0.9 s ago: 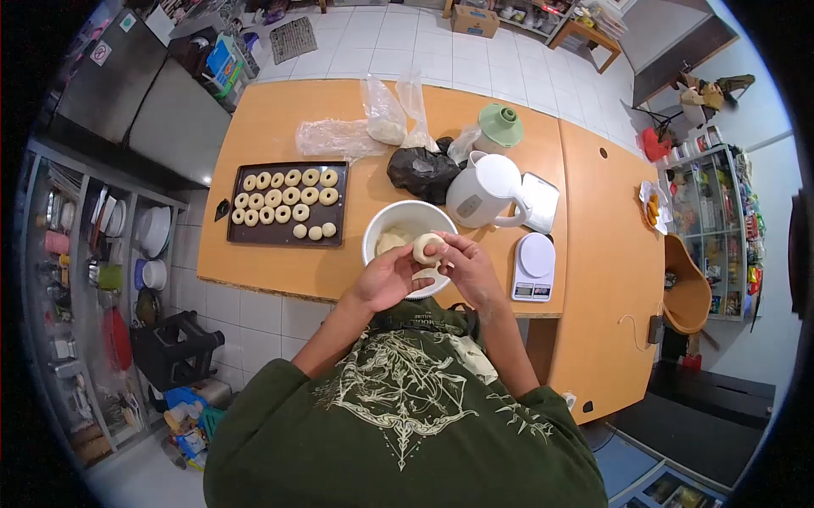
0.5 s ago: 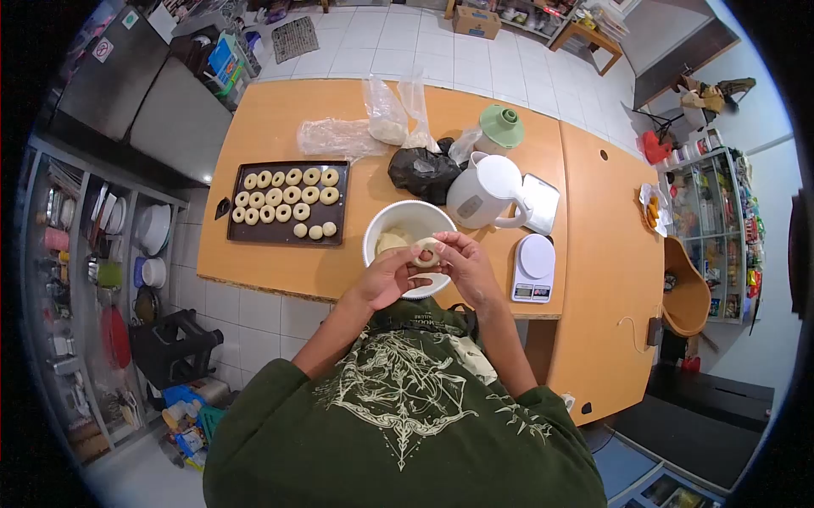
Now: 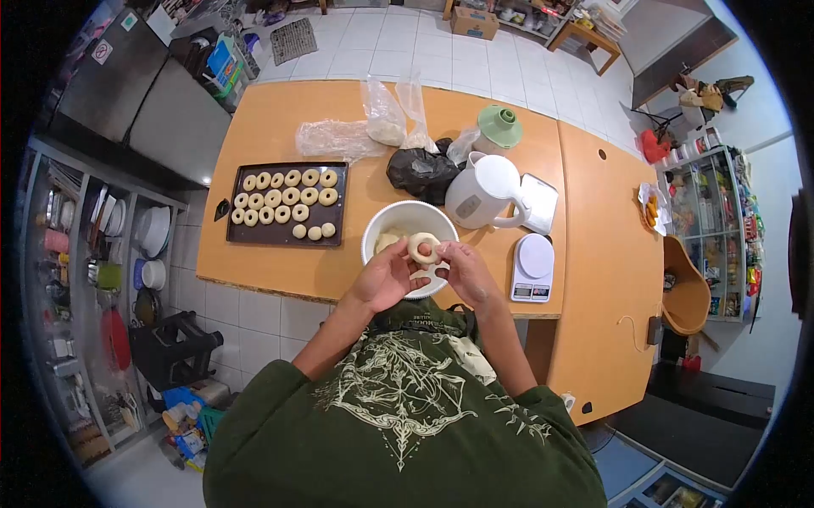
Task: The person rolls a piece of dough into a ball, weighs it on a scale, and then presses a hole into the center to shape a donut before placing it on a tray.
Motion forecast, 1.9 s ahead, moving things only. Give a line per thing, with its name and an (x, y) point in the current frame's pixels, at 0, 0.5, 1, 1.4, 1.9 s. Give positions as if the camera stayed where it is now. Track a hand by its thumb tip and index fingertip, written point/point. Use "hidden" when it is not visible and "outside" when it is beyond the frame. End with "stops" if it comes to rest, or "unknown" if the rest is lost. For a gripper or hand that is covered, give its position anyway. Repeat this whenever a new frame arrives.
right hand: (441, 242)/(431, 246) (431, 247)/(422, 251) (438, 235)/(427, 232) (430, 245)/(428, 232) (423, 252)/(412, 242)

